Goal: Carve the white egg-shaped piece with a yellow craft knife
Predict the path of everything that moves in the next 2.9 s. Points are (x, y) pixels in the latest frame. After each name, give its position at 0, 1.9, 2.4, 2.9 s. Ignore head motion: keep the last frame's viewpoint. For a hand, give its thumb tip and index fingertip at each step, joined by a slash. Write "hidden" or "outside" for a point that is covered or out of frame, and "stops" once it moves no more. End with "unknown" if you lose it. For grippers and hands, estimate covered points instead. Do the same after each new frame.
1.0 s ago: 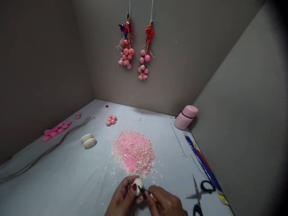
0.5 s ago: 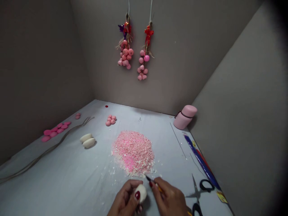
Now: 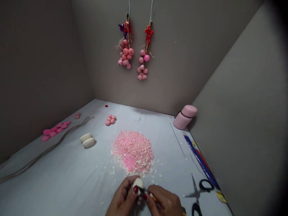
left hand: (137, 186)/(141, 182) (134, 181)/(137, 181) (137, 187)/(140, 184) (138, 188)/(140, 183)

